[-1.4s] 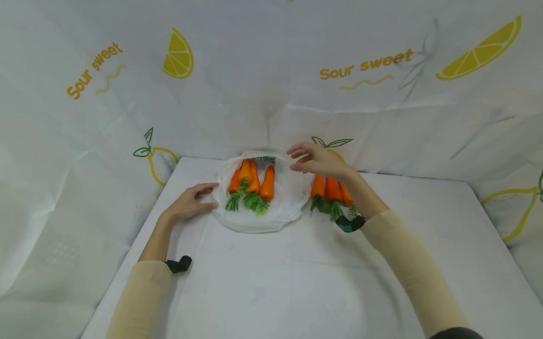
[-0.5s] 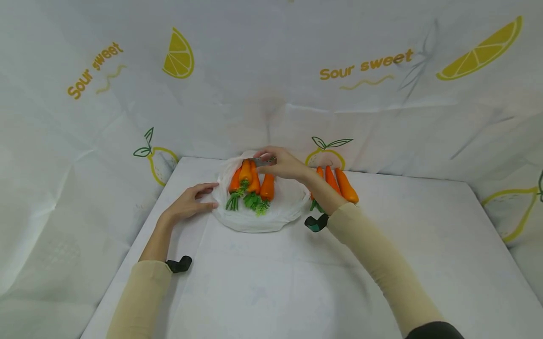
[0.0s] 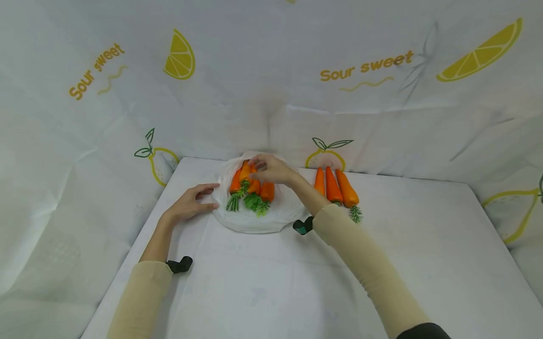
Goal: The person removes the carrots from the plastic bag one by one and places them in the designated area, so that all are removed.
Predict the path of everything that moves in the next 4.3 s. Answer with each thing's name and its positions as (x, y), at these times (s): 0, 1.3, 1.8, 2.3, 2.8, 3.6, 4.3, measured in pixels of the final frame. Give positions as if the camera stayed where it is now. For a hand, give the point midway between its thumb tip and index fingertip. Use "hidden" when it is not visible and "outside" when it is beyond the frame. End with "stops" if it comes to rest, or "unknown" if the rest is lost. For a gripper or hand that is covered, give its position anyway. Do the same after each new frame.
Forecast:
right hand: (254, 172) (245, 178) (243, 177) (242, 180) (242, 180) (245, 181) (249, 181)

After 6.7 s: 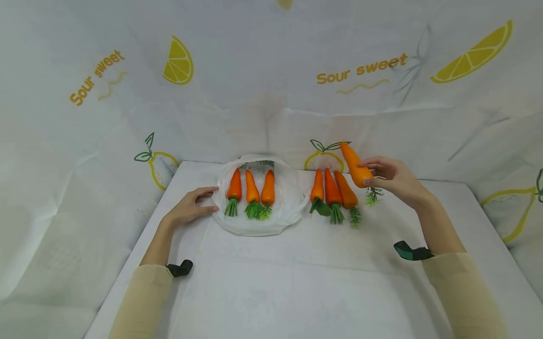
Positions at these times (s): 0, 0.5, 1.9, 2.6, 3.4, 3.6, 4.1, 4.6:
light orange carrot with feathery leaves: (356, 166) (365, 182) (361, 190) stops
right hand: (368, 175) (376, 187) (370, 194) (371, 183) (352, 175) (342, 173) (317, 172) (293, 177)

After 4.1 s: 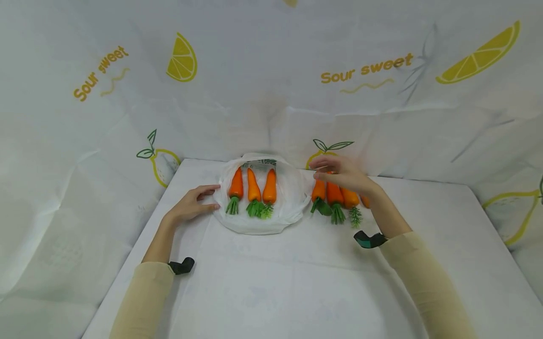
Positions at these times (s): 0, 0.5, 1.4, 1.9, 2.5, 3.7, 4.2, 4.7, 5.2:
orange carrot with feathery leaves: (270, 187) (270, 187) (270, 187) (269, 188) (269, 188) (271, 183) (281, 177) (304, 179) (314, 198)
right hand: (319, 172) (295, 176) (275, 185) (271, 190) (270, 194) (274, 187) (286, 183) (309, 188) (319, 208)

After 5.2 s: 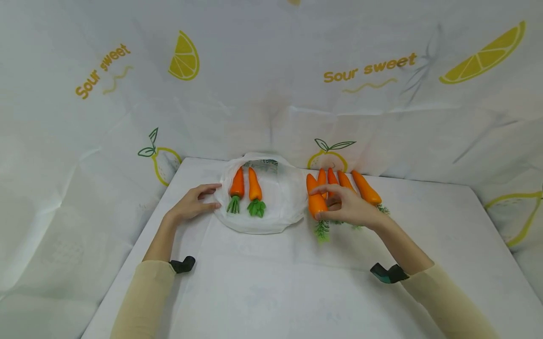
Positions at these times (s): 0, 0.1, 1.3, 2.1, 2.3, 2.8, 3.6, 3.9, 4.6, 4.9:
orange carrot with feathery leaves: (316, 198) (316, 201) (316, 220) (314, 223) stops
right hand: (320, 208) (321, 210) (320, 227) (317, 232) (317, 231) (323, 225) (315, 202) (302, 193) (278, 184) (269, 185)

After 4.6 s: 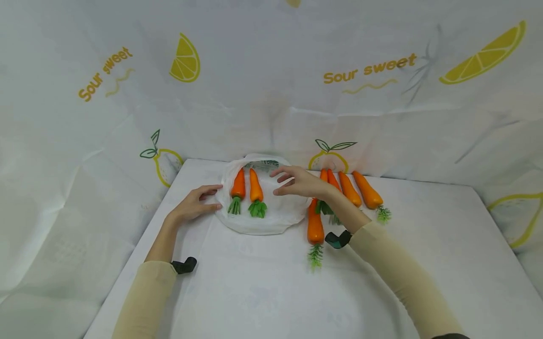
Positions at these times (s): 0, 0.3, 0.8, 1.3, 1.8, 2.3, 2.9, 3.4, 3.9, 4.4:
orange carrot with broad leaves: (255, 186) (255, 186) (255, 186) (255, 186) (254, 186) (256, 186) (256, 181) (257, 175) (263, 172) (285, 164)
right hand: (278, 185) (270, 186) (262, 186) (258, 190) (257, 194) (256, 195) (258, 188) (260, 183) (268, 181) (290, 175)

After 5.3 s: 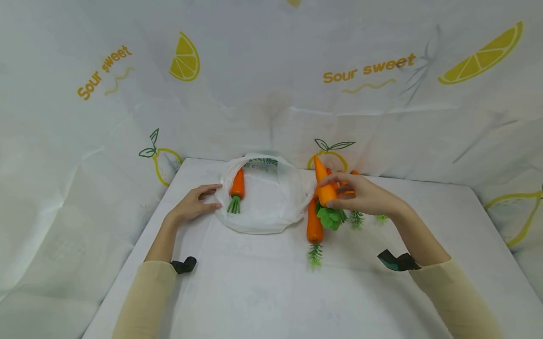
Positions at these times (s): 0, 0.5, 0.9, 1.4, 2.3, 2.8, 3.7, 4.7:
orange carrot with broad leaves: (325, 184) (336, 209) (334, 223) (331, 229) stops
right hand: (331, 198) (343, 222) (342, 235) (337, 240) (336, 240) (339, 234) (334, 203) (303, 174)

